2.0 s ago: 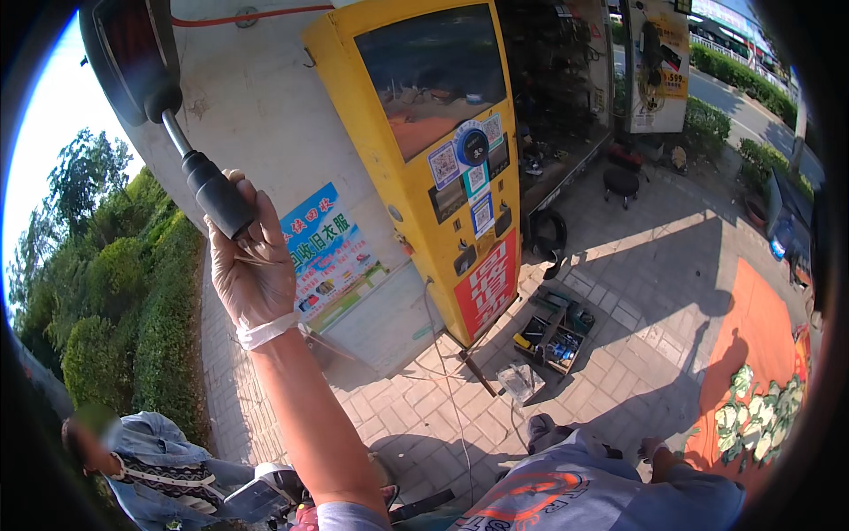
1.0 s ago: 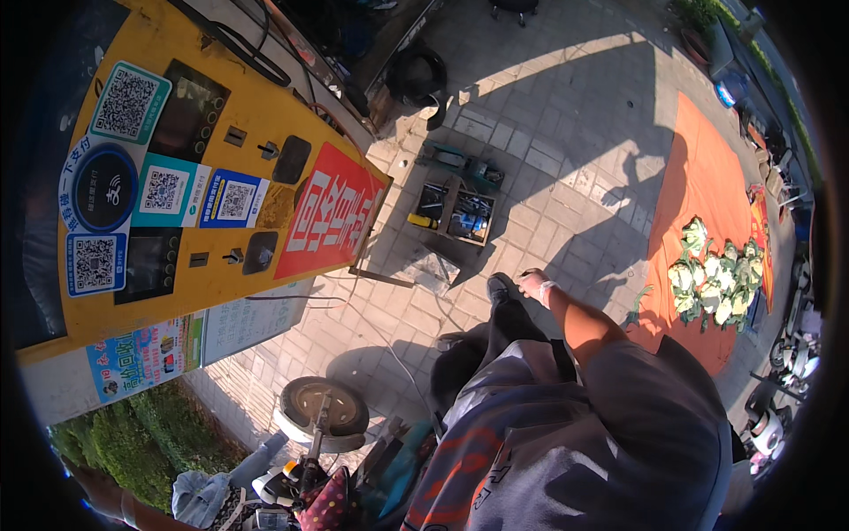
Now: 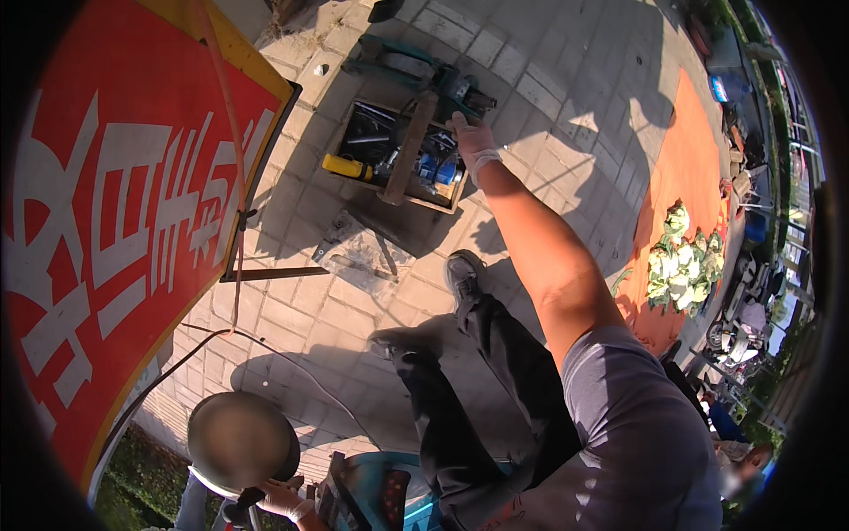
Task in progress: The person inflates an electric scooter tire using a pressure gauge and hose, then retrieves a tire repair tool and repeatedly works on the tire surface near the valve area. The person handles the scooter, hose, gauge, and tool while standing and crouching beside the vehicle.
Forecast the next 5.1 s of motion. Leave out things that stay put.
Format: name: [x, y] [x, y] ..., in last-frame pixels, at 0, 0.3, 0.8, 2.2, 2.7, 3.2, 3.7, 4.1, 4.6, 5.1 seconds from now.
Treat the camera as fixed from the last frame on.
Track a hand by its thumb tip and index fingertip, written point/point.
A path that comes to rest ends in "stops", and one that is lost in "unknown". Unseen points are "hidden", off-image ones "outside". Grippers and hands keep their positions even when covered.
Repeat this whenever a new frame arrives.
orange air hose with black coupler: [249, 499] [280, 492] [358, 420] outside hidden hidden hidden hidden hidden hidden
tire inflator with round pressure gauge and short black hose: hidden hidden hidden outside outside hidden hidden hidden hidden [108, 440]
left hand: [253, 478]/[257, 471] [306, 458]/[306, 459] [409, 421]/[402, 422] outside outside unknown
right hand: [449, 116]/[447, 119] [433, 95]/[432, 111] [344, 91]/[353, 96] outside outside unknown

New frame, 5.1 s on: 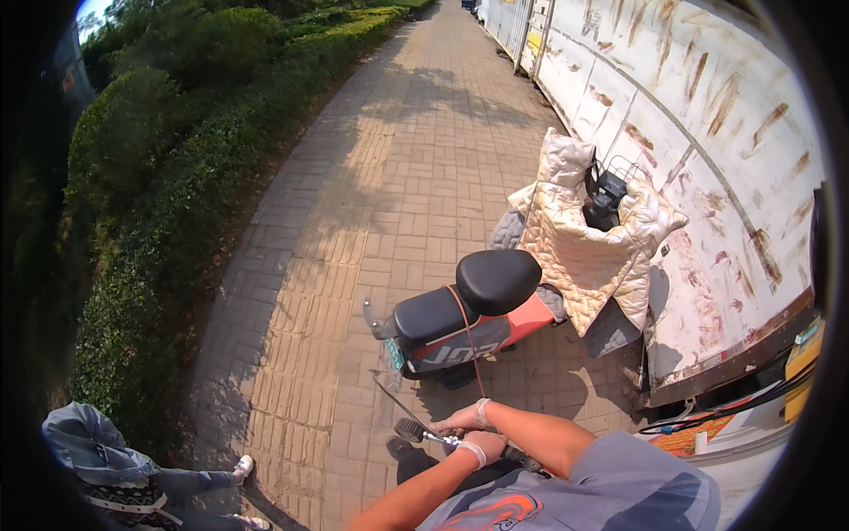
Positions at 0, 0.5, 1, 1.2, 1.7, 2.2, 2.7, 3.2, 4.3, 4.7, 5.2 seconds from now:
orange air hose with black coupler: [506, 455] [555, 494] [518, 480] [514, 498] outside outside outside [505, 530] outside outside outside
tire inflator with round pressure gauge and short black hose: [417, 431] [452, 429] [457, 446] [456, 457] [433, 484] [423, 485] [422, 485] [425, 481] [413, 494] [415, 491] [420, 488]
left hand: [501, 447]/[506, 439] [439, 468]/[441, 462] [406, 404]/[407, 406] [409, 391]/[409, 397] [392, 377]/[393, 382] [396, 375]/[397, 378] [395, 372]/[396, 375] [392, 372]/[394, 377] [391, 370]/[393, 376] [396, 372]/[399, 377] [441, 382]/[435, 382]
right hand: [431, 430]/[448, 442] [465, 448]/[470, 452] [464, 459]/[468, 463] [462, 468]/[463, 473] [437, 497]/[437, 500] [438, 504]/[443, 505] [440, 507]/[443, 503] [439, 501]/[444, 497] [427, 509]/[429, 515] [429, 507]/[432, 511] [430, 505]/[433, 507]

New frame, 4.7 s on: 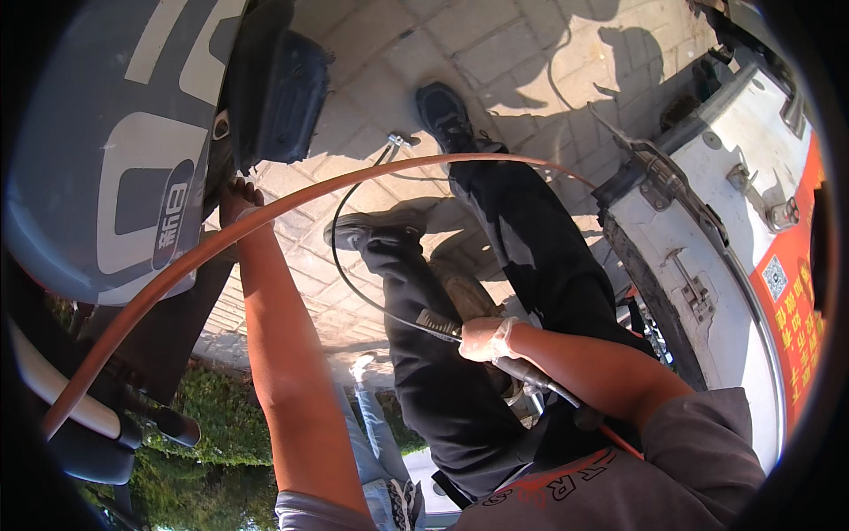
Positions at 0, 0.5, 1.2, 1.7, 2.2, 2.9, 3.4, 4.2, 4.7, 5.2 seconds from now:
tire inflator with round pressure gauge and short black hose: [442, 325] [444, 321] [433, 352] [443, 329] [443, 327] [438, 323] [428, 319] [414, 283] [411, 292] [410, 294]
left hand: [220, 182]/[232, 175] [280, 150]/[273, 151] [395, 155]/[384, 150] [258, 214]/[263, 205] [241, 177]/[243, 166] [212, 207]/[231, 174] [218, 172]/[241, 149] [233, 181]/[242, 168] stops
right hand: [477, 348]/[486, 351] [479, 354]/[483, 350] [465, 369]/[478, 372] [476, 349]/[485, 349] [479, 348]/[491, 351] [470, 345]/[484, 352] [459, 353]/[472, 359] [441, 334]/[426, 340] [441, 342]/[425, 345] [441, 343]/[425, 348]

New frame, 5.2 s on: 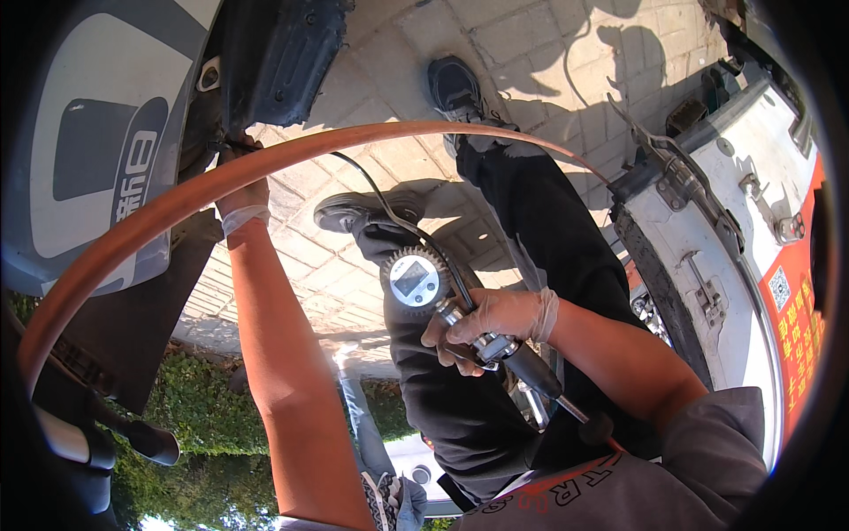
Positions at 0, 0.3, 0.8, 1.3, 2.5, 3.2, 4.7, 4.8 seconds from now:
tire inflator with round pressure gauge and short black hose: [418, 283] [418, 283] [418, 283] [418, 284] [417, 292] [412, 307] [414, 310] [419, 312]
left hand: [222, 147]/[233, 133] [223, 149]/[231, 134] [223, 153]/[229, 138] [220, 152]/[225, 137] [212, 156]/[220, 143] [205, 149]/[217, 143] [250, 166]/[258, 177] [287, 183]/[284, 192]
right hand: [452, 339]/[433, 343] [453, 339]/[433, 341] [449, 340]/[433, 340] [450, 341]/[433, 340] [446, 344]/[436, 342] [442, 351]/[440, 353] [449, 353]/[445, 354] [451, 352]/[449, 352]

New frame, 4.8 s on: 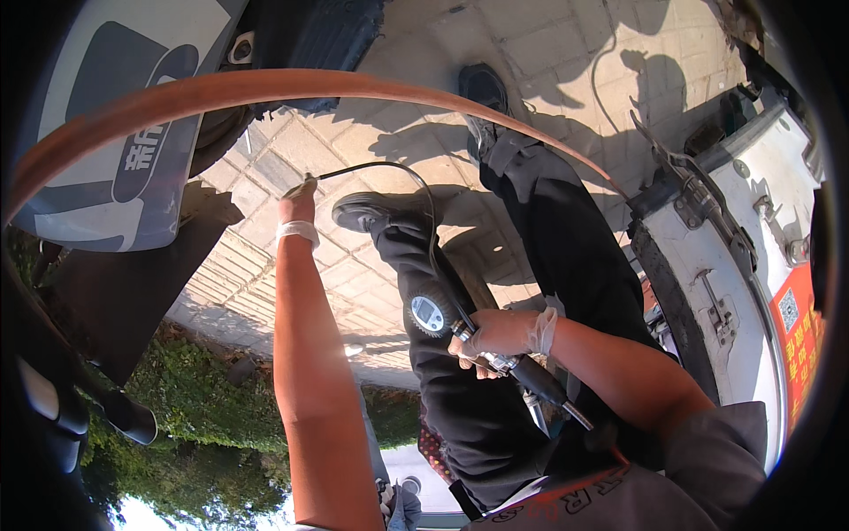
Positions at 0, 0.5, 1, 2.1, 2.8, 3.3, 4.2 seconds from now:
orange air hose with black coupler: [609, 445] [626, 428] [629, 427] [631, 396] [658, 404] [672, 408] [736, 490]
tire inflator with round pressure gauge and short black hose: [432, 315] [465, 300] [476, 299] [488, 262] [493, 238] [564, 320] hidden
left hand: [308, 175]/[304, 184] [250, 118]/[258, 115] [238, 106]/[255, 92] [402, 262]/[405, 258] [337, 418]/[344, 406] [221, 407]/[237, 399] [683, 416]/[665, 397]
right hand: [462, 357]/[459, 357] [485, 345]/[486, 348] [485, 345]/[490, 347] [495, 320]/[503, 324] [509, 386]/[529, 361] [541, 433]/[552, 390] [732, 488]/[739, 472]

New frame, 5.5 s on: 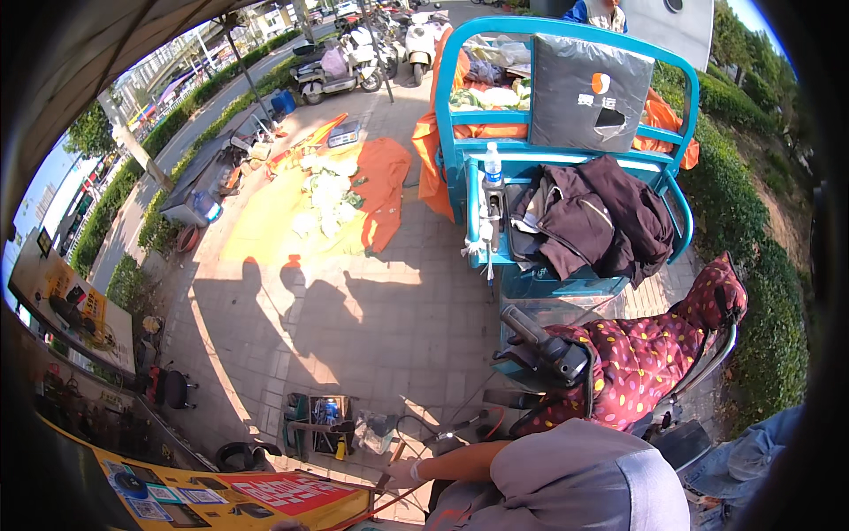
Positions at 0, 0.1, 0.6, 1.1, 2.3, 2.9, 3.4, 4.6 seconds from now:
orange air hose with black coupler: [398, 498] [407, 512] [443, 387] [333, 526] outside [367, 497] hidden hidden
left hand: [268, 510]/[294, 501] [303, 485]/[327, 483] [371, 502]/[385, 508] outside outside [382, 489]/[395, 490] [315, 430]/[324, 432] [204, 411]/[206, 407]
right hand: [385, 488]/[379, 471] [385, 470]/[382, 453] [380, 432]/[391, 427] outside outside [351, 347]/[358, 345] [373, 294]/[379, 295] [168, 316]/[171, 318]

